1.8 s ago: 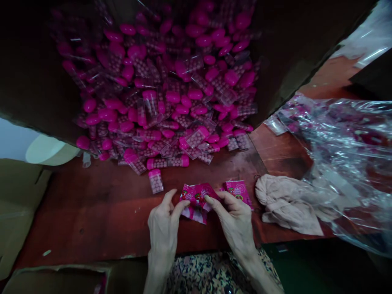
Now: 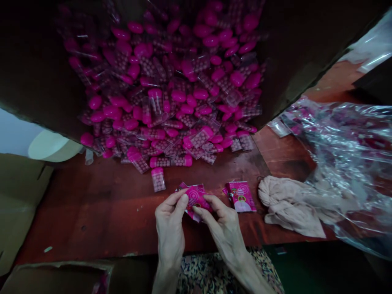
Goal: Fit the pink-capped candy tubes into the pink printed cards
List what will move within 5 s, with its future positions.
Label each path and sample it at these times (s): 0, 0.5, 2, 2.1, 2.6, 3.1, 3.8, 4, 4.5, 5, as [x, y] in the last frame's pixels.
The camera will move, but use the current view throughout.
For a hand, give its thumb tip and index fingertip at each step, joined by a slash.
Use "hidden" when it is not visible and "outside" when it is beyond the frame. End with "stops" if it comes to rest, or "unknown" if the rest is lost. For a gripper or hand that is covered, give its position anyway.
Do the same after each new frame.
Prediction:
pink printed card sleeve: [194, 199] [159, 196] [150, 181] [150, 180] [153, 179] [155, 175] [157, 174] [158, 174] [160, 178] [166, 178]
pink-capped candy tube: [159, 179] [159, 179] [179, 190] [178, 191] [180, 190] [181, 189] [180, 189] [182, 191] [184, 192] [186, 190]
left hand: [188, 195]/[188, 192] [160, 196]/[160, 194] [151, 179]/[149, 180] [151, 178]/[150, 180] [154, 178]/[155, 180] [158, 177]/[159, 178] [168, 180]/[164, 176] [169, 180]/[165, 177] [171, 184]/[167, 180] [175, 183]/[176, 180]
right hand: [197, 205]/[194, 204] [170, 192]/[173, 210] [172, 195]/[173, 181] [171, 196]/[173, 182] [173, 194]/[174, 182] [177, 192]/[176, 181] [175, 195]/[171, 184] [176, 195]/[172, 185] [176, 197]/[173, 183] [181, 195]/[179, 181]

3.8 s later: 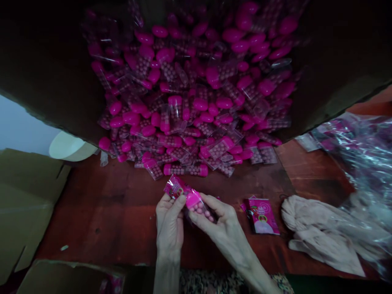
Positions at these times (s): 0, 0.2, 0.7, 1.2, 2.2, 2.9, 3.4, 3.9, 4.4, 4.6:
pink printed card sleeve: [176, 189] [177, 189] [180, 193] [184, 192] [185, 195] [175, 201] [171, 206] [177, 198] [169, 197] [165, 200]
pink-capped candy tube: [198, 205] [200, 207] [202, 208] [204, 206] [202, 215] [196, 218] [194, 221] [197, 214] [189, 217] [187, 219]
left hand: [186, 194]/[181, 188] [187, 195]/[182, 190] [190, 200]/[185, 193] [194, 199]/[194, 194] [191, 207]/[189, 198] [180, 211]/[179, 205] [183, 216]/[183, 208] [187, 206]/[189, 206] [179, 204]/[184, 202] [177, 207]/[183, 203]
right hand: [193, 212]/[188, 198] [194, 212]/[189, 200] [194, 213]/[190, 197] [199, 211]/[196, 195] [196, 220]/[199, 193] [191, 225]/[192, 207] [190, 227]/[185, 212] [190, 219]/[189, 209] [191, 225]/[187, 236] [189, 229]/[185, 238]

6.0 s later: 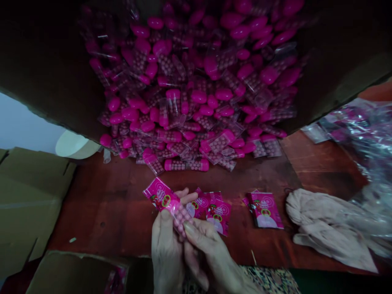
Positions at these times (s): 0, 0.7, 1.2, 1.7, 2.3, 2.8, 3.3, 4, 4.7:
pink printed card sleeve: [161, 197] [161, 201] [161, 197] [158, 198] [161, 199] [166, 197] [167, 206] [170, 209] [215, 235]
pink-capped candy tube: [181, 218] [179, 221] [182, 215] [179, 214] [181, 219] [182, 219] [186, 227] [188, 230] [211, 257]
right hand: [186, 219]/[184, 245] [186, 220]/[183, 245] [183, 225]/[179, 231] [182, 218]/[180, 239] [181, 226]/[175, 242] [184, 226]/[184, 240] [188, 238]/[187, 254] [191, 245]/[185, 259] [217, 212]/[214, 218]

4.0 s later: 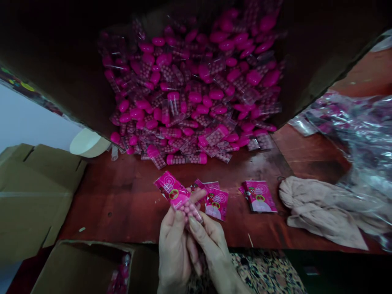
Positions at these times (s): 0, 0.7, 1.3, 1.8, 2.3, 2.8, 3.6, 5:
pink printed card sleeve: [171, 189] [210, 210] [217, 205] [200, 184] [186, 180] [185, 184] [182, 187] [189, 190]
pink-capped candy tube: [187, 207] [207, 227] [212, 226] [203, 207] [196, 196] [198, 199] [194, 205] [225, 190]
left hand: [182, 204]/[192, 198] [208, 218]/[215, 224] [210, 224]/[209, 207] [200, 204]/[199, 195] [185, 194]/[192, 193] [193, 196]/[198, 199] [183, 197]/[194, 194] [190, 191]/[200, 188]
right hand: [190, 218]/[184, 233] [212, 189]/[210, 195] [220, 184]/[218, 194] [218, 194]/[219, 177] [200, 201]/[196, 194] [198, 205]/[193, 205] [194, 206]/[188, 211] [199, 196]/[202, 200]

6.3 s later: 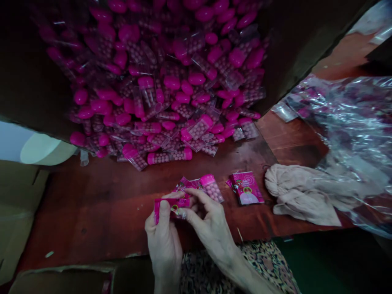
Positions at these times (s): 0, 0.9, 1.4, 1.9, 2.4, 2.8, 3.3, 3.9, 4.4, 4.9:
pink printed card sleeve: [171, 208] [171, 178] [183, 188] [180, 190] [179, 190] [183, 191] [183, 191] [182, 182] [188, 182] [188, 181]
pink-capped candy tube: [211, 189] [200, 205] [194, 233] [218, 198] [215, 197] [209, 199] [205, 203] [204, 198] stops
left hand: [166, 199]/[173, 197] [165, 166]/[175, 167] [184, 181]/[193, 180] [172, 181]/[181, 179] [173, 183]/[177, 182] [177, 181]/[184, 180] [179, 179]/[183, 180] [185, 181]/[188, 179] [193, 188]/[198, 187] [198, 190]/[200, 192]
right hand: [182, 207]/[182, 192] [201, 213]/[198, 203] [201, 237]/[187, 236] [218, 204]/[215, 191] [213, 206]/[213, 192] [208, 207]/[205, 194] [204, 209]/[197, 198] [203, 204]/[198, 194] stops

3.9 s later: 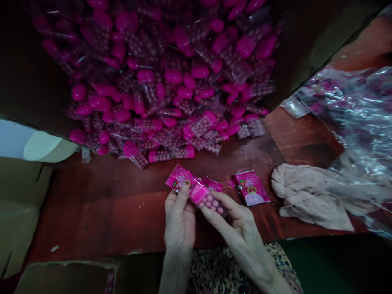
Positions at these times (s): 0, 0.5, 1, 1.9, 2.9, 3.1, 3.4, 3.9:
pink printed card sleeve: [183, 182] [189, 182] [189, 182] [172, 180] [169, 198] [168, 197] [178, 198] [175, 201]
pink-capped candy tube: [206, 200] [208, 203] [208, 201] [189, 206] [181, 222] [179, 222] [188, 221] [188, 220]
left hand: [186, 182]/[189, 179] [195, 190]/[200, 188] [200, 191]/[202, 193] [177, 192]/[183, 188] [182, 213]/[184, 210] [174, 210]/[182, 207] [171, 211]/[183, 202] [171, 210]/[185, 198]
right hand: [205, 206]/[200, 195] [205, 211]/[200, 195] [204, 208]/[201, 197] [192, 217]/[190, 214] [182, 238]/[182, 219] [179, 237]/[180, 218] [181, 232]/[186, 219] [183, 228]/[195, 212]

